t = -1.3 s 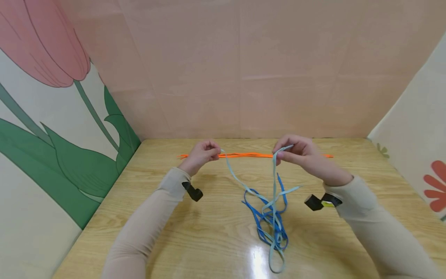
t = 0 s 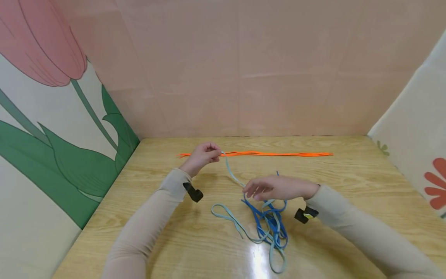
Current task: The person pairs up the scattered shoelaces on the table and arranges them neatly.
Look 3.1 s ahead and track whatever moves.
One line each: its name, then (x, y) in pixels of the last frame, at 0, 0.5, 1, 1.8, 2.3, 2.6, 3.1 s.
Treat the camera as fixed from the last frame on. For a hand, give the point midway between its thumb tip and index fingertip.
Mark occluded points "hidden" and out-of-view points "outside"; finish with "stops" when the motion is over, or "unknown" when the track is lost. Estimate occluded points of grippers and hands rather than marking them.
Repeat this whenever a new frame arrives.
light blue shoelace: (266, 206) (261, 196) (257, 187) (246, 195) (248, 196) (257, 206) (259, 206)
light blue shoelace: (249, 236) (249, 236) (241, 215) (232, 208) stops
bunch of dark blue shoelaces: (271, 222) (271, 221) (272, 184) (272, 214) (272, 215) (279, 209) (291, 214)
right hand: (257, 197) (282, 216) (301, 167) (271, 195) (267, 203) (280, 190) (298, 203)

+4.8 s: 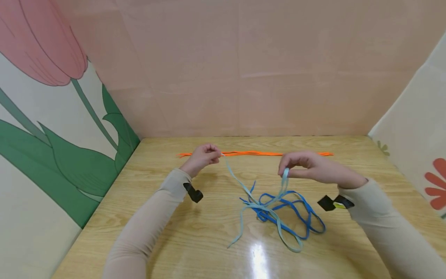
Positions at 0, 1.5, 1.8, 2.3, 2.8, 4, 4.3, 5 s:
light blue shoelace: (263, 207) (272, 215) (272, 214) (273, 216) (275, 220) (269, 216) (272, 219) (268, 215)
light blue shoelace: (277, 194) (232, 229) (232, 229) (235, 228) (232, 232) stops
bunch of dark blue shoelaces: (291, 214) (291, 214) (291, 214) (291, 214) (281, 217) (291, 213) (288, 221) (295, 209)
right hand: (292, 176) (251, 201) (265, 205) (266, 209) (276, 213) (289, 197) (269, 214) (292, 184)

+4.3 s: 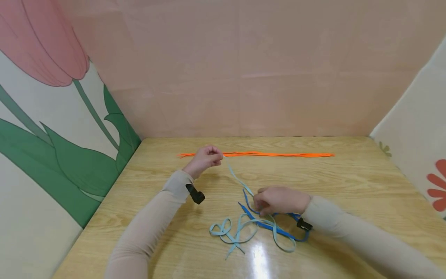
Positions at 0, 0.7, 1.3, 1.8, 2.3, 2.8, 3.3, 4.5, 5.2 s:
light blue shoelace: (272, 219) (268, 215) (270, 218) (275, 235) (273, 225) (273, 227) (271, 219) (263, 229) (265, 233)
bunch of dark blue shoelaces: (288, 222) (294, 209) (289, 210) (289, 210) (289, 210) (289, 210) (291, 215) (292, 206) (292, 206)
right hand: (269, 214) (293, 185) (261, 208) (250, 228) (265, 217) (284, 224) (293, 226) (251, 220) (243, 226)

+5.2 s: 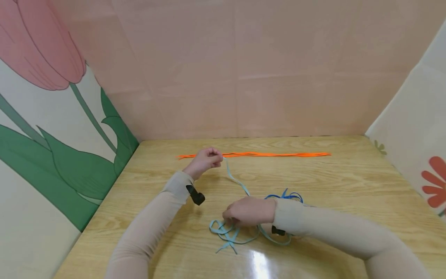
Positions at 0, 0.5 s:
light blue shoelace: (263, 232) (253, 221)
right hand: (241, 225) (267, 178)

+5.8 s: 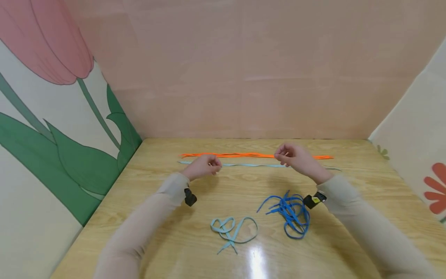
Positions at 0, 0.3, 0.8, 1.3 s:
light blue shoelace: (233, 232) (233, 232) (233, 232) (223, 228)
left hand: (229, 169) (242, 188) (249, 199) (249, 197)
right hand: (283, 156) (263, 175) (241, 245) (244, 248)

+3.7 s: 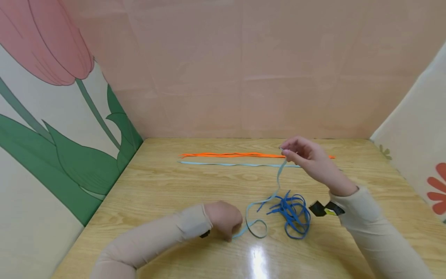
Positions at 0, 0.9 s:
light blue shoelace: (256, 204) (268, 194)
left hand: (237, 238) (231, 169)
right hand: (291, 152) (330, 125)

